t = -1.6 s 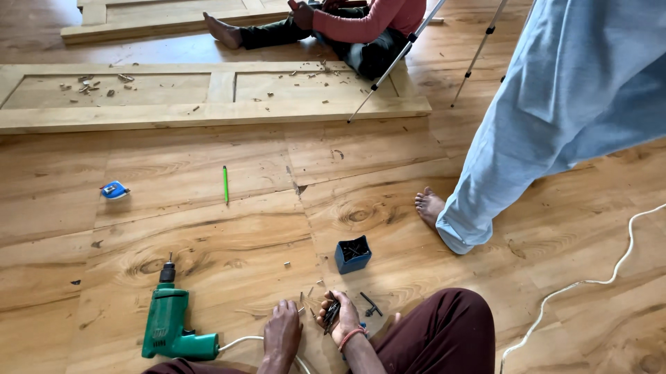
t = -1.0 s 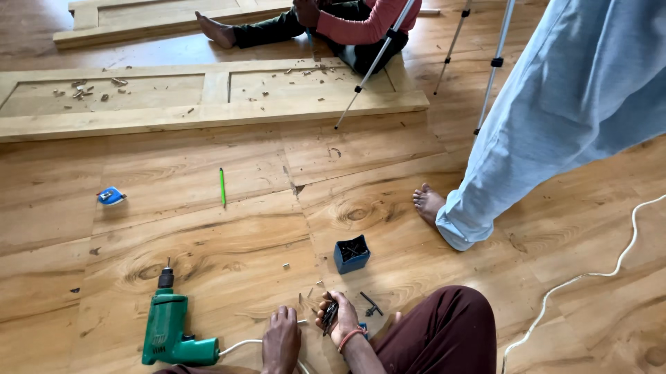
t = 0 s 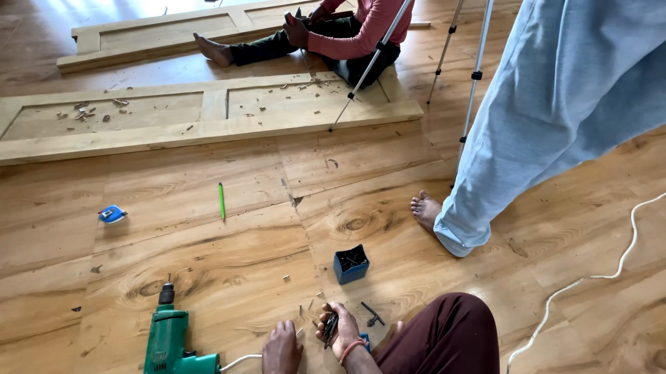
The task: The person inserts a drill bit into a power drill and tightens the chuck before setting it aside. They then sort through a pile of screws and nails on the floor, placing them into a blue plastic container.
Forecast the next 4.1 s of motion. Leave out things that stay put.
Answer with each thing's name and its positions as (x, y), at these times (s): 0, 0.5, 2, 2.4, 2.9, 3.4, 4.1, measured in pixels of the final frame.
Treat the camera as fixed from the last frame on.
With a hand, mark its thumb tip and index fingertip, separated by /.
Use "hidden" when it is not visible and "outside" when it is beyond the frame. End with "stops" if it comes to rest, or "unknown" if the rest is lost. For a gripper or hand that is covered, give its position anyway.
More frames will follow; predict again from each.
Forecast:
bunch of dark drill bits and screws: (330, 327) (327, 325) (333, 322) (332, 320) (374, 260) (358, 252) hidden
left hand: (297, 343)/(290, 330) (328, 332)/(320, 323) (303, 361)/(295, 353) (323, 331)/(318, 325) (307, 354)/(292, 341) (304, 356)/(292, 345) (291, 346)/(283, 337)
right hand: (334, 303)/(326, 307) (324, 306)/(319, 312) (338, 300)/(333, 307) (331, 301)/(325, 307) (388, 243)/(379, 244) (363, 232)/(351, 241) (345, 245)/(336, 249)

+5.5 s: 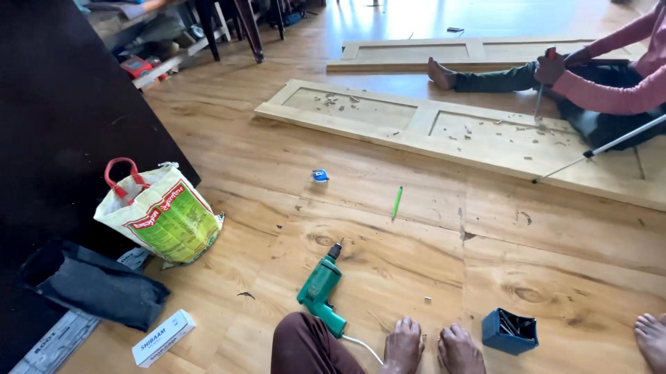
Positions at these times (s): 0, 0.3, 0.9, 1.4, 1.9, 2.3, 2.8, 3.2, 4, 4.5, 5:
black chuck key: outside outside outside outside outside outside outside outside outside outside (510, 348)
small bunch of thin nails: hidden hidden hidden hidden hidden (459, 334) (479, 334) (481, 362) hidden hidden hidden
left hand: (421, 339)/(415, 330) (413, 337)/(412, 329) (458, 348)/(454, 342) (432, 296)/(430, 277) (430, 323)/(431, 324) (428, 329)/(434, 325) (440, 333)/(439, 324) (440, 344)/(435, 338) (458, 363)/(453, 344) outside/(456, 346) outside/(473, 368)
right hand: (438, 339)/(442, 335) (441, 345)/(449, 342) (465, 330)/(452, 335) (442, 342)/(449, 340) (448, 323)/(452, 329) (470, 320)/(460, 322) (483, 327)/(477, 329) (496, 354)/(487, 348) (521, 278)/(506, 278) (512, 360)/(519, 364) (497, 346)/(512, 347)

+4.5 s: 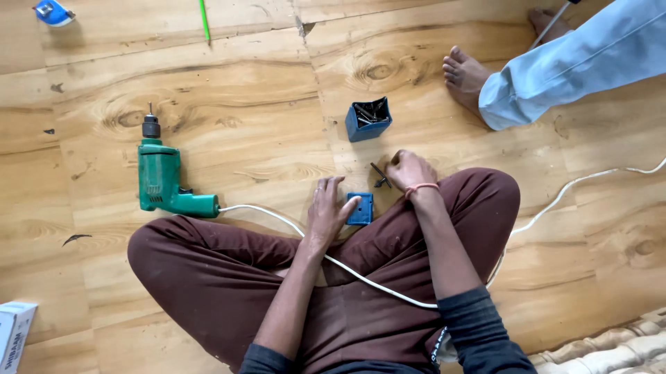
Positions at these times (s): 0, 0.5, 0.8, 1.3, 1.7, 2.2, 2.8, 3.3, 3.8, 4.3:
blue plastic lid: (360, 209) (359, 202) (349, 197) (332, 173) (343, 132) (344, 118) (376, 113) (388, 112) (385, 111) (380, 113)
black chuck key: (381, 177) (385, 152) (390, 96) hidden hidden hidden hidden hidden hidden hidden
left hand: (357, 196)/(341, 176) (368, 224)/(361, 187) (354, 214)/(345, 181) (339, 184)/(324, 149) (350, 145)/(336, 106) (352, 129)/(338, 93) (371, 130)/(382, 93) (392, 135)/(400, 104) (388, 135)/(396, 104) (385, 139)/(392, 112)
right hand: (389, 163)/(395, 161) (376, 159)/(387, 153) (392, 102)/(393, 83) (380, 113)/(373, 105) (376, 111)/(373, 100) (399, 98)/(399, 93) (398, 105)/(393, 103) (401, 105)/(402, 98) (398, 105)/(398, 100) (398, 106)/(395, 101)

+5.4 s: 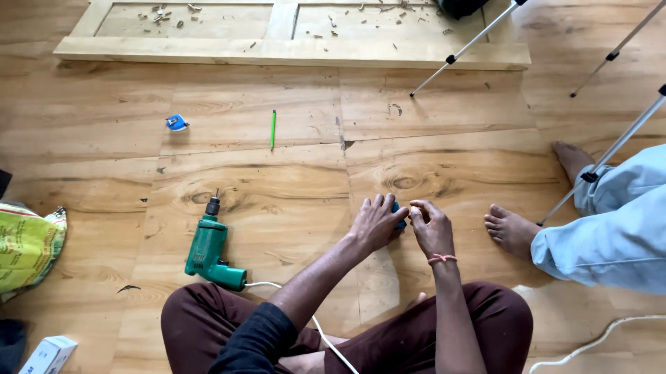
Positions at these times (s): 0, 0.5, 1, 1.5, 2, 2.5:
blue plastic lid: (396, 212) (405, 222) (404, 223) stops
blue plastic container: (401, 225) hidden hidden hidden (399, 243) (387, 239)
left hand: (399, 233)/(404, 210) (409, 227)/(407, 207) (410, 228)/(404, 205) (407, 232)/(403, 208) (412, 223)/(393, 206) (378, 338)/(378, 329)
right hand: (413, 207)/(412, 201) (416, 206)/(414, 202) (417, 201)/(415, 198) (386, 194)/(384, 188) (419, 233)/(418, 213) (388, 237)/(415, 208)

